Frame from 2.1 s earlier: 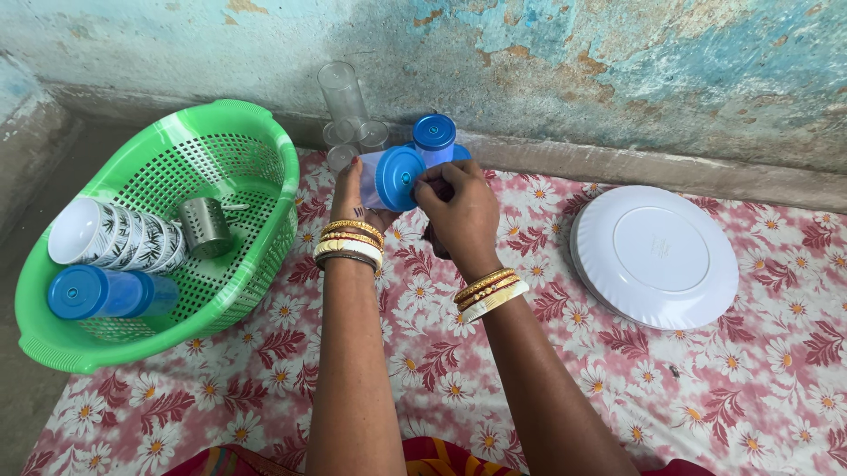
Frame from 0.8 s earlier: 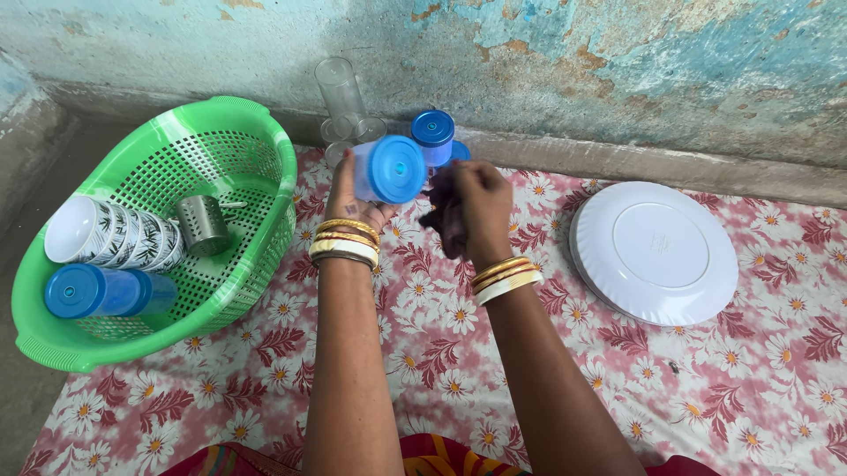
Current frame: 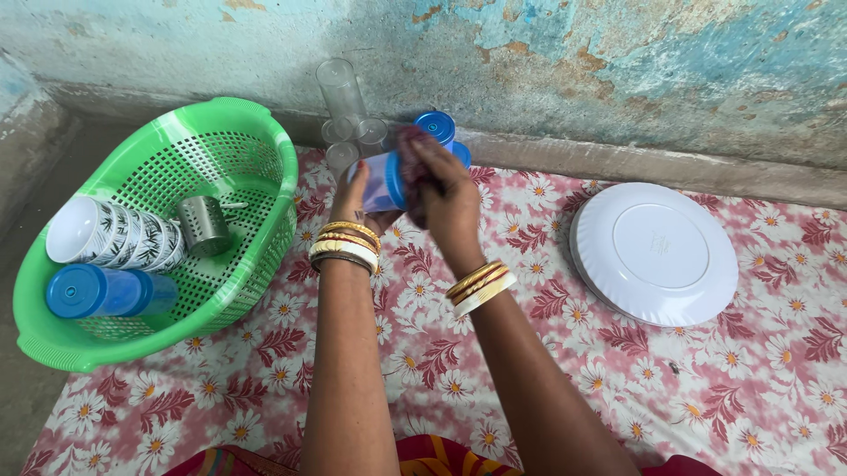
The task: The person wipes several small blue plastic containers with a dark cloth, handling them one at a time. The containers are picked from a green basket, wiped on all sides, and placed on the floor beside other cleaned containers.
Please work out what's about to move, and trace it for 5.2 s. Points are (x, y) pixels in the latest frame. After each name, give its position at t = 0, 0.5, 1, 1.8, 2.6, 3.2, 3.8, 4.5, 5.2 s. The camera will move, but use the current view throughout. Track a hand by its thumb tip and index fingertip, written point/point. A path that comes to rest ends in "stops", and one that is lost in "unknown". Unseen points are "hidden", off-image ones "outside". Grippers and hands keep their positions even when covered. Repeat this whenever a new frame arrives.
small blue plastic container: (383, 182) (368, 187) (365, 172) (398, 183) (386, 173) (411, 208) (401, 217) (406, 216) (502, 159)
dark maroon cloth: (414, 172) (385, 180) (390, 197) (433, 174) (423, 195) (453, 221) (427, 184) (438, 274) (438, 274)
left hand: (359, 159)/(373, 155) (349, 160)/(363, 152) (348, 155)/(340, 144) (375, 166)/(375, 161) (355, 161)/(368, 152) (418, 202)/(417, 170) (399, 200)/(402, 186) (373, 214)/(410, 209) (397, 222)/(402, 226)
right hand: (424, 182)/(415, 139) (401, 196)/(386, 160) (407, 203)/(400, 163) (446, 190)/(430, 155) (434, 192)/(424, 152) (450, 183)/(428, 171) (423, 193)/(414, 174) (409, 240)/(428, 184) (482, 175)/(521, 144)

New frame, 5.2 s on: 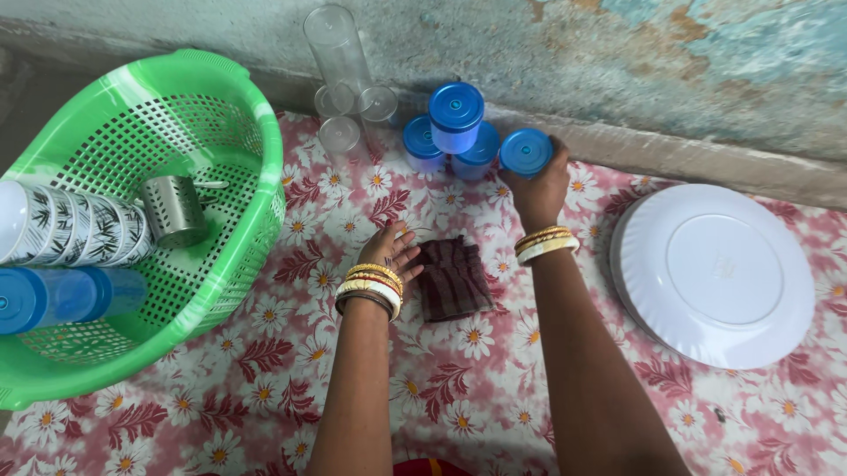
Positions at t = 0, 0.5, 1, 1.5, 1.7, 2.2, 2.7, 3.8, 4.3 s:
small blue plastic container: (524, 157) (513, 150) (513, 151) (500, 158) stops
small blue plastic container: (34, 297) (34, 297) (34, 297) (34, 297) (34, 297) (34, 297) (34, 297) (5, 282) (93, 187)
dark maroon cloth: (453, 278) (453, 278) (453, 278) (453, 278) (453, 278) (453, 278) (453, 278) (453, 278) (424, 261)
left hand: (392, 223)/(400, 224) (379, 225)/(389, 225) (395, 213)/(404, 218) (583, 412)/(624, 399) (579, 403)/(616, 380) (586, 409)/(622, 378) (515, 389)/(558, 366) (52, 278)/outside (157, 173)/(10, 192)
right hand: (499, 172)/(550, 139) (493, 170)/(541, 133) (490, 170)/(555, 135) (489, 199)/(539, 179) (488, 201)/(531, 180) (484, 205)/(524, 184) (467, 208)/(505, 189) (440, 232)/(462, 215) (395, 298)/(423, 251)

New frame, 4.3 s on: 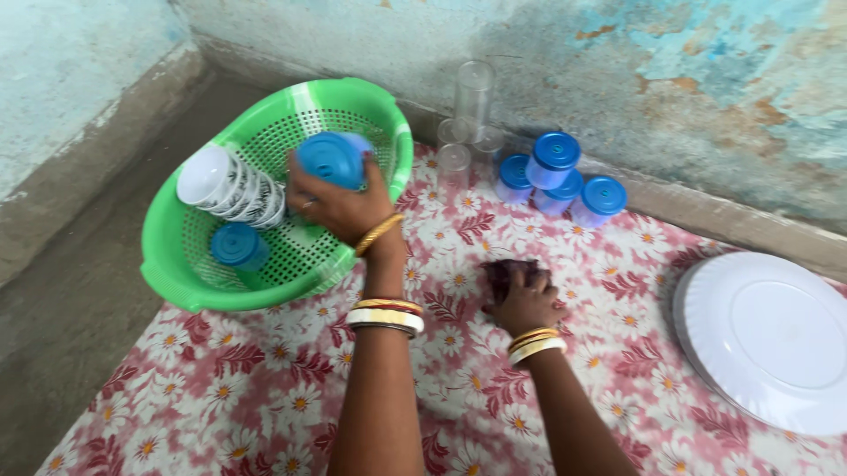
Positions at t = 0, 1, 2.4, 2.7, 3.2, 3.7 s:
small blue plastic container: (335, 161) (485, 203) (506, 213) (478, 203) (503, 204) (543, 194)
dark maroon cloth: (512, 280) (504, 164) (541, 220) (510, 178) (534, 212) (564, 203)
left hand: (367, 160)/(290, 155) (494, 180)/(466, 182) (481, 202)/(480, 209) (490, 189)/(485, 196) (476, 187)/(477, 188) (568, 234)/(511, 158)
right hand: (489, 304)/(519, 268) (516, 194)/(537, 147) (553, 195)/(553, 177) (509, 205)/(535, 168) (554, 193)/(548, 177) (586, 193)/(558, 184)

